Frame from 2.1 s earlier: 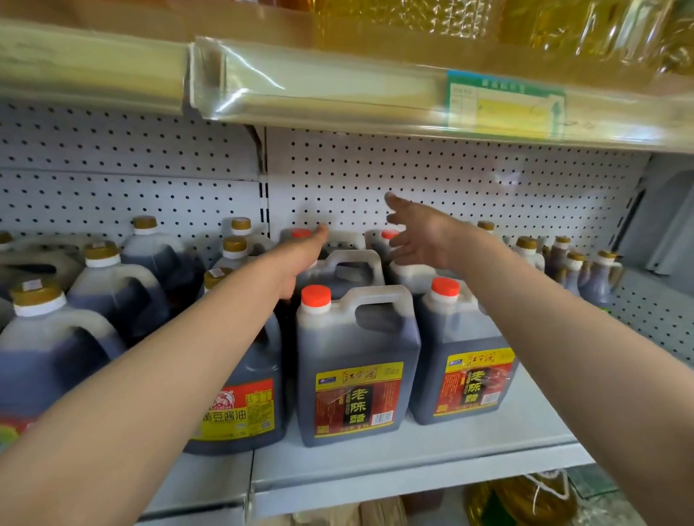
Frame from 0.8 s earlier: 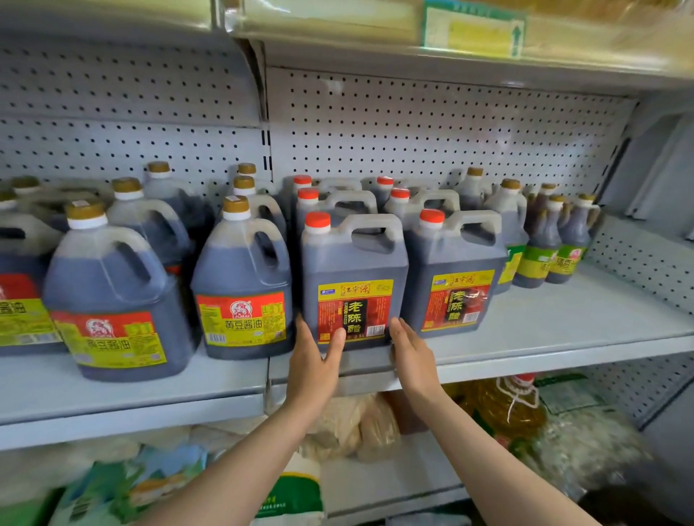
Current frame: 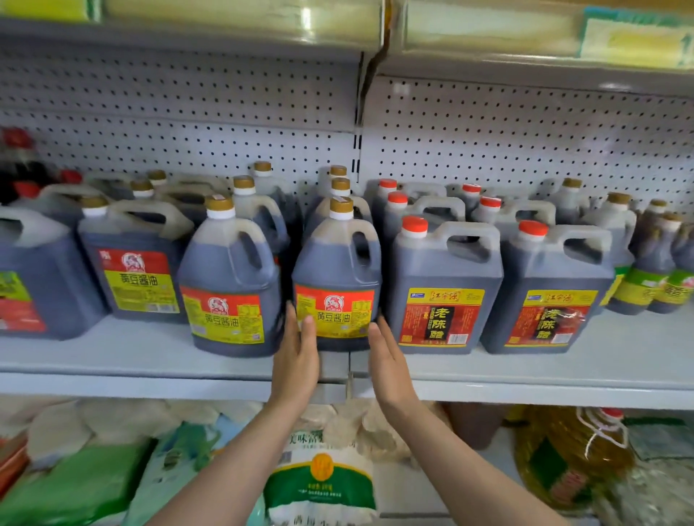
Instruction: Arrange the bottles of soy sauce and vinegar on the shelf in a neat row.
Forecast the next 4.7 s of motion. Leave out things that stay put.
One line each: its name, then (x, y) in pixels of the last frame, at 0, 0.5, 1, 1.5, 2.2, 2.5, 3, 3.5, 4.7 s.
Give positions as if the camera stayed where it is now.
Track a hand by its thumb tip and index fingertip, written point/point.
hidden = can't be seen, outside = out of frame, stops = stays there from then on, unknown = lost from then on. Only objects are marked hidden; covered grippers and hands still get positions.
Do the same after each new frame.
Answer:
rounded gold-capped soy sauce jug: (338, 206) (338, 206) (338, 206) (338, 206) (338, 206) (338, 206) (337, 217) (330, 219) (327, 220)
left hand: (309, 314)/(289, 297) (317, 300)/(290, 289) (317, 314)/(288, 299) (317, 324)/(289, 305) (283, 298)/(276, 266) (310, 182)/(312, 177) (344, 173)/(326, 192) (339, 174)/(326, 189) (335, 161)/(319, 188)
right hand: (371, 325)/(380, 312) (359, 299)/(366, 299) (359, 310)/(362, 306) (360, 317)/(363, 310) (377, 296)/(365, 302) (374, 164)/(378, 190) (337, 189)/(360, 209) (340, 191)/(360, 206) (338, 183)/(366, 203)

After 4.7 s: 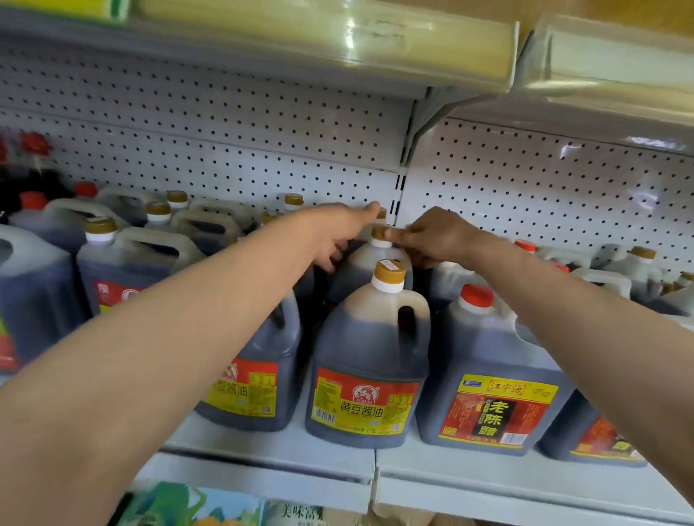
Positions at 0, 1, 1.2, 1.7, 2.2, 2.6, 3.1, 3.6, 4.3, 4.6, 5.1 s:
rounded gold-capped soy sauce jug: (252, 363) (252, 363) (252, 363) (252, 363) (244, 341) (231, 344) (236, 349) stops
rounded gold-capped soy sauce jug: (363, 271) (347, 270) stops
rounded gold-capped soy sauce jug: hidden (271, 253) (271, 252) (267, 251) (251, 260) stops
square gold-capped soy sauce jug: (128, 277) (128, 277) (128, 277) (128, 277) (128, 277) (128, 277) (128, 277) (136, 303) (149, 301) (144, 312) (128, 325)
left hand: (382, 206)/(356, 232) (240, 208)/(265, 241) (242, 204)/(264, 240) (235, 196)/(263, 241) (203, 271)/(232, 275) (213, 306)/(226, 292) (220, 310)/(221, 292) (60, 287)/(80, 288) (97, 306)/(93, 298) (83, 323)/(76, 312) (59, 338)/(53, 324)
right hand: (382, 231)/(409, 255) (260, 224)/(271, 214) (258, 223)/(271, 214) (264, 225)/(270, 215) (242, 242)/(256, 227) (232, 259)/(254, 233) (239, 268)/(258, 240) (121, 242)/(174, 243) (112, 321)/(199, 328) (113, 345)/(198, 341) (101, 372)/(195, 357)

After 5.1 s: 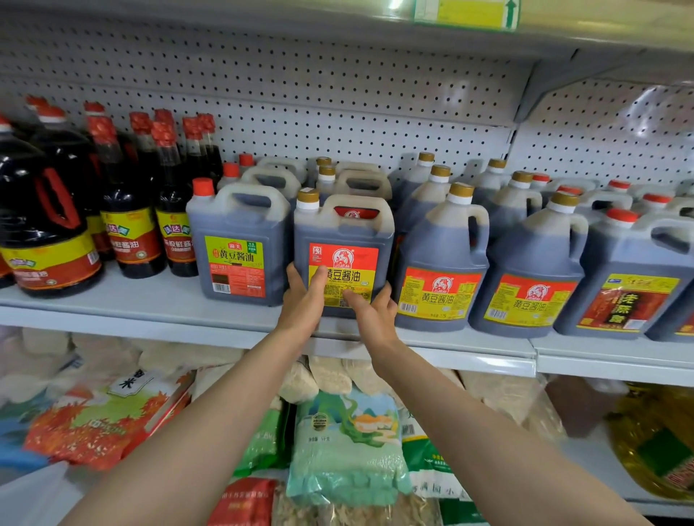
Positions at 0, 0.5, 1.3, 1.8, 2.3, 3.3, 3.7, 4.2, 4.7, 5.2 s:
left hand: (319, 264)/(288, 260) (324, 262)/(289, 262) (287, 173)/(279, 176) (342, 154)/(332, 161) (339, 176)/(334, 177) (332, 181)/(328, 184) (331, 136)/(324, 143) (327, 165)/(333, 160) (329, 165)/(333, 159) (334, 160)/(329, 155)
right hand: (346, 287)/(387, 281) (349, 282)/(387, 282) (389, 206)/(384, 205) (359, 163)/(366, 170) (360, 182)/(368, 179) (356, 186)/(362, 184) (375, 139)/(384, 145) (366, 167)/(368, 165) (368, 170)/(374, 169) (369, 163)/(379, 165)

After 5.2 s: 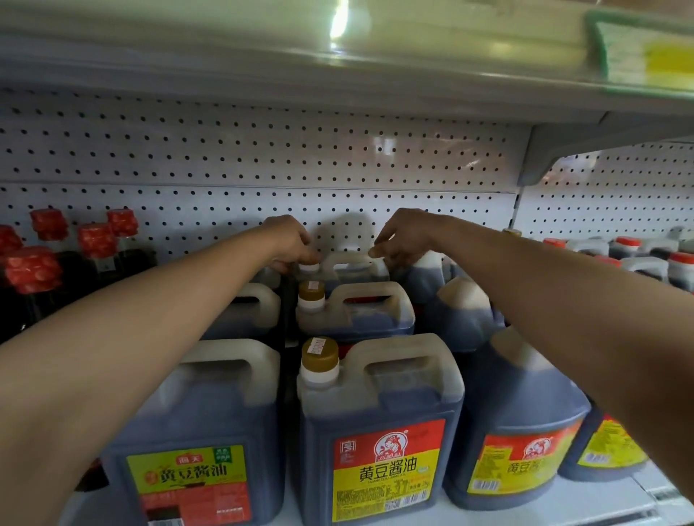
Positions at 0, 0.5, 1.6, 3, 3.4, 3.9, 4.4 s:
rounded gold-capped soy sauce jug: (517, 418) (517, 418) (517, 418) (517, 418) (517, 418) (548, 421) (588, 448)
rounded gold-capped soy sauce jug: (458, 312) (458, 312) (458, 312) (462, 306) (468, 308) (466, 300) (466, 300)
square gold-capped soy sauce jug: (356, 312) (355, 312) (350, 309) hidden (342, 302) stops
left hand: (322, 255)/(310, 245) (357, 301)/(342, 285) (350, 294)/(338, 282) (464, 320)/(434, 289) (466, 315)/(437, 289) (480, 296)/(458, 285) (466, 360)/(418, 314)
right hand: (368, 254)/(377, 250) (385, 291)/(384, 290) (400, 270)/(396, 259) (455, 278)/(462, 271) (462, 271)/(459, 256) (530, 327)/(513, 320) (527, 340)/(518, 326)

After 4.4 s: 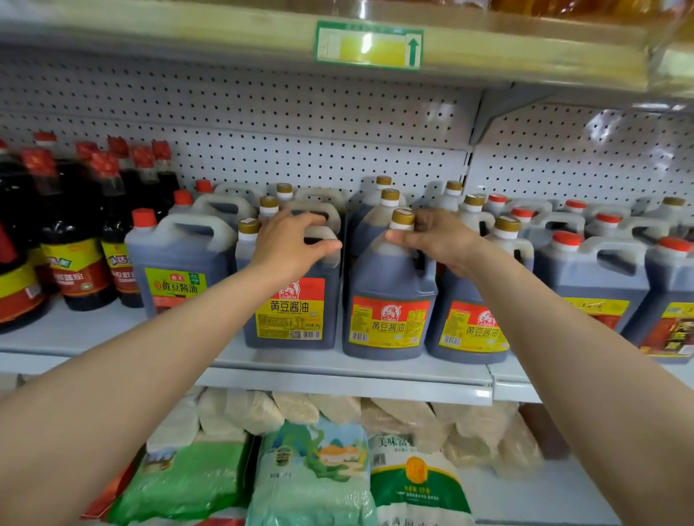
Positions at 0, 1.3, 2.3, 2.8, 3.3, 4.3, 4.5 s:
rounded gold-capped soy sauce jug: (390, 293) (357, 284) stops
square gold-capped soy sauce jug: (291, 291) (291, 291) (291, 291) (286, 290) (269, 290) (260, 286) (254, 285)
square red-capped soy sauce jug: (182, 266) (169, 269) (161, 277) (163, 279) (163, 279) (174, 283) (172, 281)
left hand: (339, 241)/(322, 215) (158, 271)/(169, 236) (153, 280)/(159, 236) (144, 278)/(159, 237) (143, 278)/(160, 242) (152, 279)/(159, 242) (150, 278)/(159, 242)
right hand: (387, 237)/(389, 231) (181, 227)/(191, 213) (173, 228)/(186, 213) (234, 262)/(254, 226) (229, 259)/(243, 233) stops

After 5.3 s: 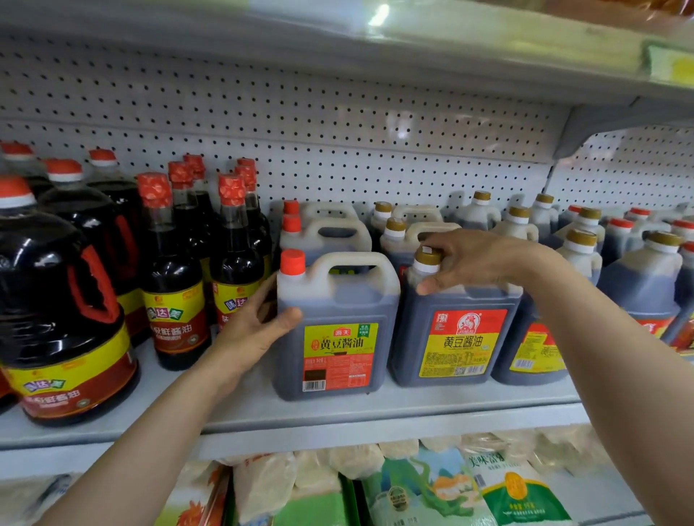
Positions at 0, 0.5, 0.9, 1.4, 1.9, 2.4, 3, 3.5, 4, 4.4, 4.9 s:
left hand: (306, 311)/(290, 270) (273, 220)/(310, 243) (274, 221)/(310, 239) (271, 219)/(312, 241) (266, 221)/(314, 245) (268, 224)/(311, 245) (269, 249)/(295, 254) (317, 312)/(294, 261) (317, 310)/(290, 260) (316, 311)/(287, 260) (310, 314)/(293, 261)
right hand: (416, 292)/(422, 263) (339, 209)/(348, 215) (330, 222)/(323, 215) (332, 227)/(329, 219) (329, 226)/(326, 218) (327, 227)/(325, 220) (330, 206)/(330, 200) (349, 265)/(345, 249) stops

